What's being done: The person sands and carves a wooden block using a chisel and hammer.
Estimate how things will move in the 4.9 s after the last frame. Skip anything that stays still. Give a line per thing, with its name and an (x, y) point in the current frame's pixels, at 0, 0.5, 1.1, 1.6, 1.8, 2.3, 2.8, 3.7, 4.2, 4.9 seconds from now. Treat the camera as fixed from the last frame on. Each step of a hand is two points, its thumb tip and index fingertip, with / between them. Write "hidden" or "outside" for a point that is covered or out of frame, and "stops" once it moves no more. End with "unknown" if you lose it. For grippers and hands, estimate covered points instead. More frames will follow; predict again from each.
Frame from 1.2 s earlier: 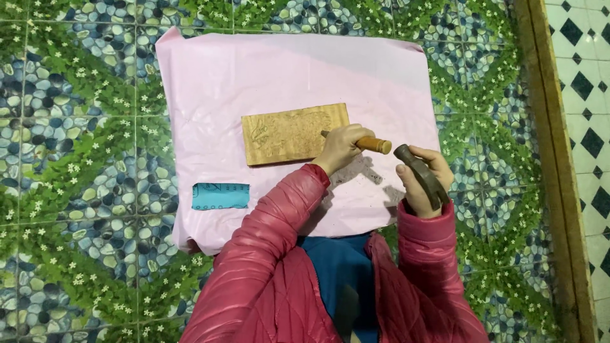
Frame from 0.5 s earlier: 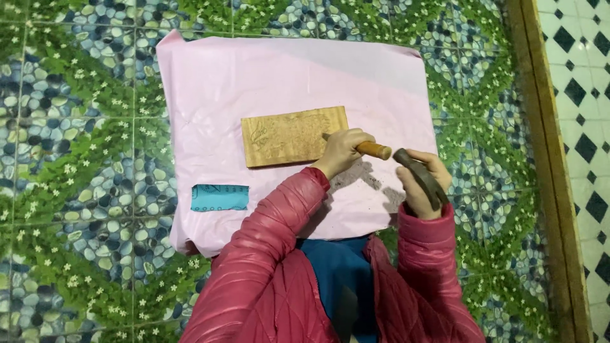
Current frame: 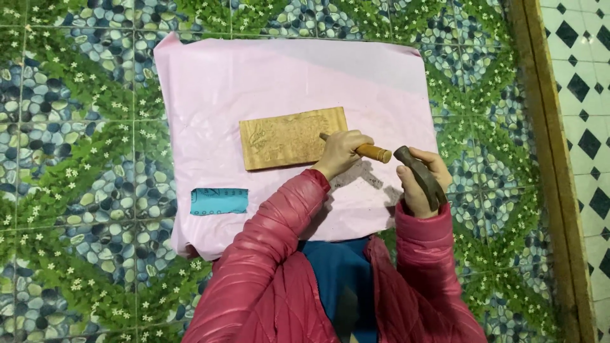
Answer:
wood-handled chisel: (358, 149) (355, 142) (358, 141) (358, 138) (357, 137) (349, 132) (346, 131) (351, 143) (359, 153) (351, 150)
dark claw hammer: (421, 175) (421, 173) (412, 170) (421, 163) (413, 162) (405, 159) (407, 153) (416, 170) (417, 178) (407, 179)
left hand: (368, 149)/(373, 144) (364, 144)/(370, 138) (367, 142)/(372, 137) (366, 140)/(374, 135) (366, 139)/(374, 134) (359, 136)/(366, 128) (357, 137)/(360, 129) (356, 153)/(357, 136) (356, 155)/(367, 143) (349, 155)/(359, 141)
right hand: (399, 163)/(413, 148) (397, 160)/(413, 144) (389, 161)/(401, 145) (398, 151)/(413, 133) (390, 150)/(402, 133) (380, 148)/(395, 131) (378, 145)/(390, 128) (391, 167)/(405, 143) (385, 176)/(399, 154) (380, 177)/(391, 156)

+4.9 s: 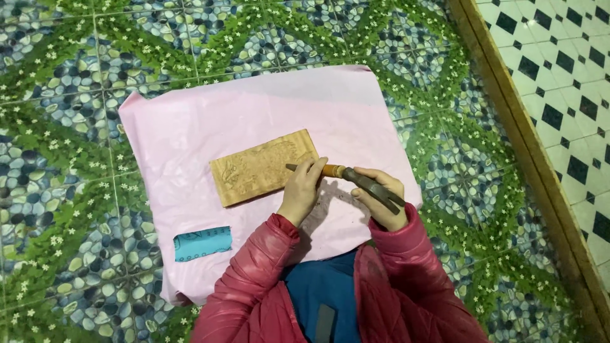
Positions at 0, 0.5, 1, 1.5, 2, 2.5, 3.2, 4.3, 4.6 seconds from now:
wood-handled chisel: (321, 170) (322, 172) (324, 175) (323, 174) (323, 175) (323, 177) (323, 179) (310, 177) (312, 179)
dark claw hammer: (374, 189) (376, 191) (382, 192) (379, 189) (378, 193) (376, 194) (385, 193) (367, 194) (369, 192)
left hand: (321, 174)/(326, 160) (322, 173)/(328, 163) (324, 176)/(332, 166) (323, 175)/(327, 167) (322, 175)/(327, 166) (325, 178)/(329, 168) (324, 179)/(329, 171) (312, 178)/(316, 169) (318, 180)/(319, 173)
right hand: (348, 191)/(355, 170) (348, 190)/(357, 169) (357, 189)/(369, 171) (353, 187)/(364, 171) (342, 197)/(354, 178) (350, 194)/(360, 176) (358, 193)/(370, 172) (340, 197)/(349, 179) (342, 192)/(350, 175)

